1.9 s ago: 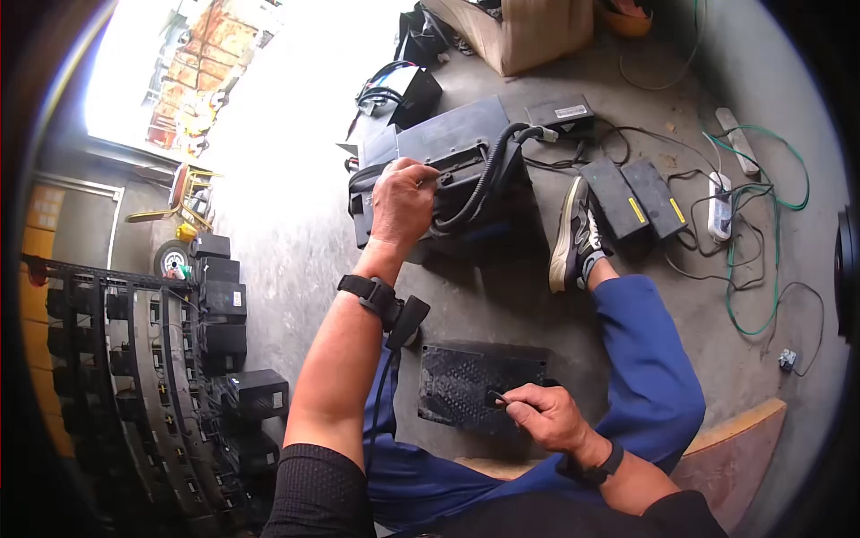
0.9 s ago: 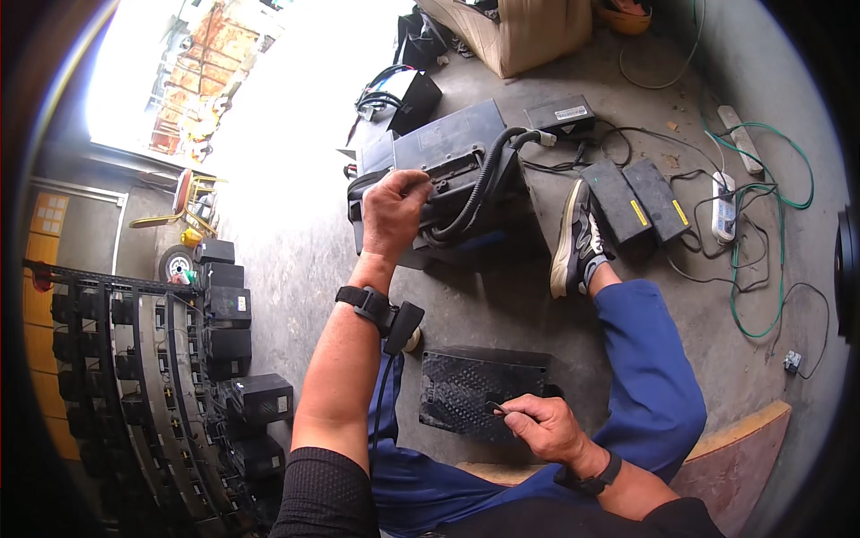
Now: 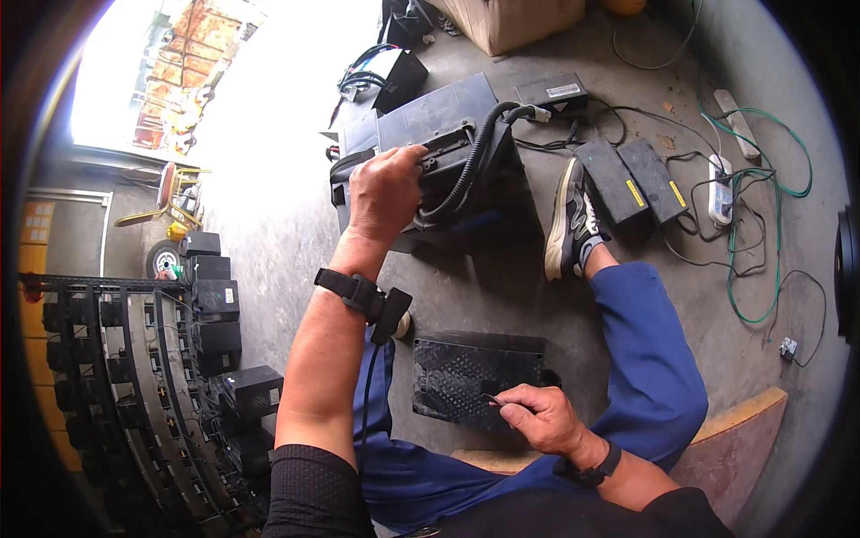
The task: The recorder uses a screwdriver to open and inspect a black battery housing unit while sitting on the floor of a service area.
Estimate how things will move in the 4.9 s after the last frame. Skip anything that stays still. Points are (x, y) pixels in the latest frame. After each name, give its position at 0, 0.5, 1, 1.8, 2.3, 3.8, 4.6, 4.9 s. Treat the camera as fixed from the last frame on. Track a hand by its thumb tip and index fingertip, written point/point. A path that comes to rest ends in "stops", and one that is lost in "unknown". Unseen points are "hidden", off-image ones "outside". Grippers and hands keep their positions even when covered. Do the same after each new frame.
black textured battery housing: (476, 381) (476, 381) (476, 381) (480, 378) (469, 369) (440, 368) stops
small thin metal tool: (492, 399) (493, 399) (494, 399) (533, 320) (549, 334) (444, 415) stops
left hand: (415, 166)/(420, 151) (411, 165)/(425, 150) (398, 160)/(406, 145) (450, 395)/(455, 402) (436, 391)/(432, 377) (451, 401)/(459, 389) stops

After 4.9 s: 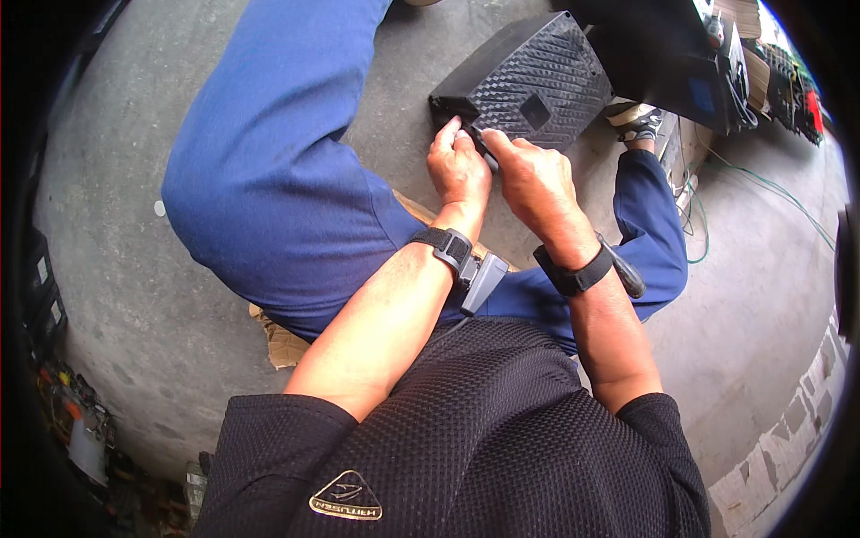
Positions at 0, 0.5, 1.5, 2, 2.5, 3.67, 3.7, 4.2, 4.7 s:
black textured battery housing: (529, 86) (530, 81) (536, 75) (529, 84) (529, 95) (550, 96) stops
small thin metal tool: (478, 136) hidden hidden hidden (479, 130) (603, 137) (598, 142) (575, 150) hidden
left hand: (459, 131)/(453, 119) (462, 131)/(461, 117) (473, 137)/(471, 131) (468, 136)/(462, 128) (465, 137)/(454, 130) (643, 25)/(648, 18) (664, 27)/(669, 22) (726, 67)/(724, 67) (742, 51)/(741, 52)
right hand: (506, 159)/(493, 145) (499, 151)/(496, 143) (505, 125)/(496, 129) (501, 120)/(486, 131) (502, 127)/(481, 131) (603, 154)/(591, 144) (599, 157)/(587, 147) (581, 162)/(568, 151) (585, 151)/(577, 144)

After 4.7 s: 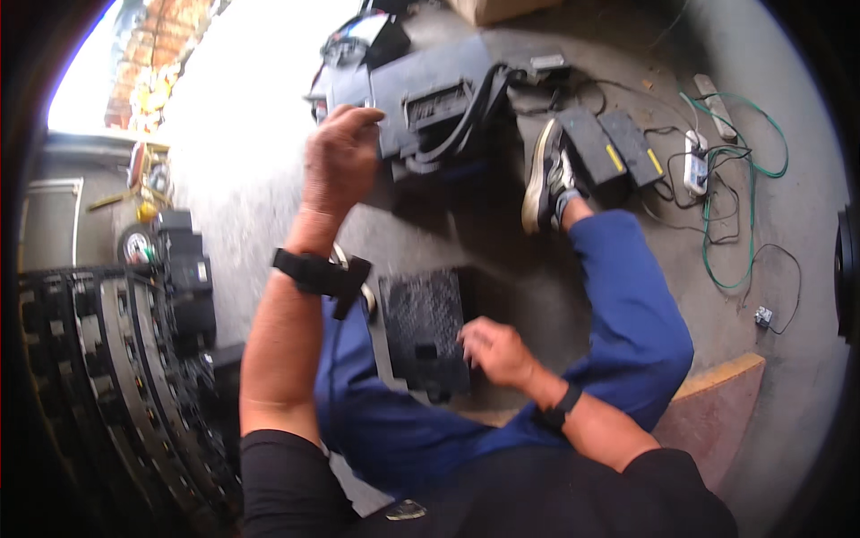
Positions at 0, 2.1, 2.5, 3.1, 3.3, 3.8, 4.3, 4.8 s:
red and black screwdriver: (374, 138) (374, 138) (374, 138) hidden hidden hidden hidden (436, 248)
left hand: (373, 126)/(380, 116) (359, 285)/(355, 277) (366, 292)/(362, 283) (285, 220)/(272, 214) (370, 213)/(363, 215) (304, 183)/(307, 185) (317, 236)/(312, 222) (343, 278)/(336, 265)
right hand: (468, 340)/(460, 340) (662, 398)/(668, 404) (664, 407)/(670, 408) (721, 305)/(725, 292) (653, 101)/(650, 72) (413, 137)/(390, 124) (379, 99)/(368, 95) (419, 239)/(419, 223)

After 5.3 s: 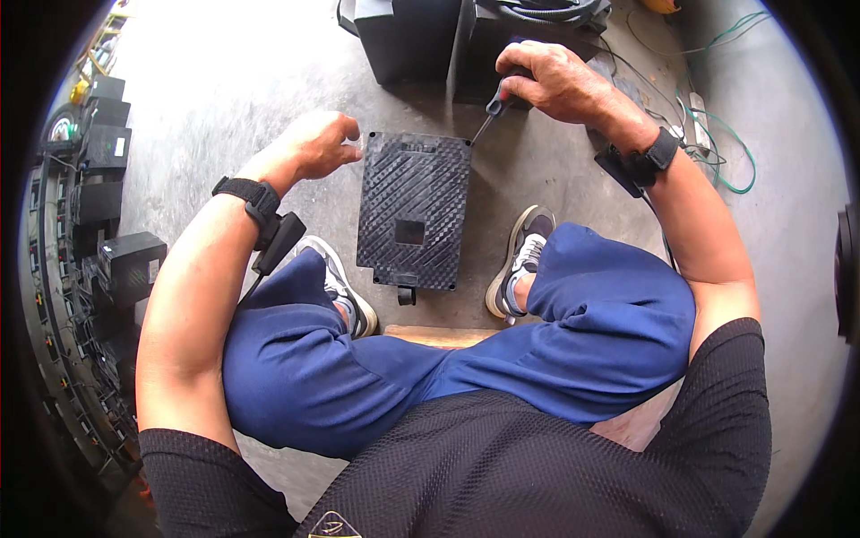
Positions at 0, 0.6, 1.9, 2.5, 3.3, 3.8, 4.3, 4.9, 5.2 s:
red and black screwdriver: (497, 104) (477, 115) (475, 139) (465, 133) (471, 131) (460, 127) (469, 130) stops
left hand: (354, 156)/(349, 139) (351, 154)/(348, 133) (383, 153)/(377, 140) (356, 162)/(350, 143) (374, 154)/(369, 147) (355, 165)/(349, 150) (358, 159)/(356, 138) stops
right hand: (506, 86)/(503, 72) (486, 119)/(473, 100) (500, 136)/(482, 128) (461, 143)/(476, 126) (490, 135)/(484, 112) (479, 134)/(471, 114) (481, 131)/(474, 122) (477, 134)/(461, 117) (483, 132)/(463, 114)

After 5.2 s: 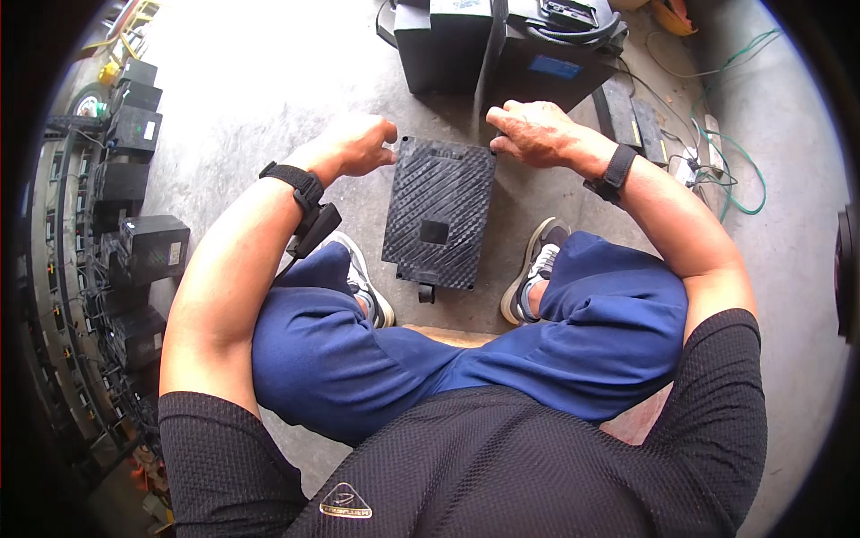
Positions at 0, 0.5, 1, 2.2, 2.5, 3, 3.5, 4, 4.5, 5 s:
black textured battery housing: (439, 213) (439, 213) (439, 213) (450, 209) (449, 217) (448, 215) (454, 215) (448, 216) (451, 217) (463, 222)
red and black screwdriver: (497, 140) (499, 133) (507, 142) (501, 139) (497, 141) (499, 137) (499, 134) (499, 140) (497, 135) (486, 125)
left hand: (389, 159)/(388, 141) (375, 135)/(370, 115) (421, 145)/(403, 134) (423, 180)/(399, 177) (417, 187)/(394, 187) (415, 188)/(395, 187) (419, 189)/(398, 186) (418, 195)/(396, 186) (424, 221)/(405, 211) (435, 216)/(412, 220)
right hand: (509, 144)/(492, 126) (498, 149)/(486, 115) (521, 78)/(522, 54) (507, 136)/(523, 130) (509, 148)/(505, 127) (511, 148)/(507, 121) (514, 146)/(506, 118) (504, 149)/(507, 124) (502, 142)/(507, 120) (488, 129)/(493, 108)

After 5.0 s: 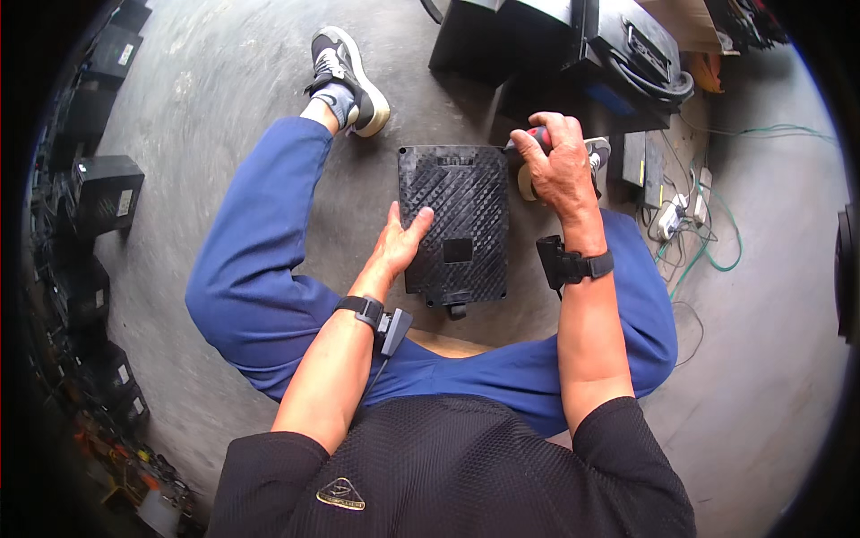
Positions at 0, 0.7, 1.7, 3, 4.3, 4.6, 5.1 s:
left hand: (429, 213)/(395, 206) (429, 199)/(394, 196) (436, 197)/(400, 195) unknown
right hand: (519, 140)/(532, 119) (529, 149)/(534, 117) (538, 144)/(539, 116) (529, 145)/(529, 118) (529, 141)/(532, 114) (536, 145)/(540, 113) (524, 147)/(530, 119)

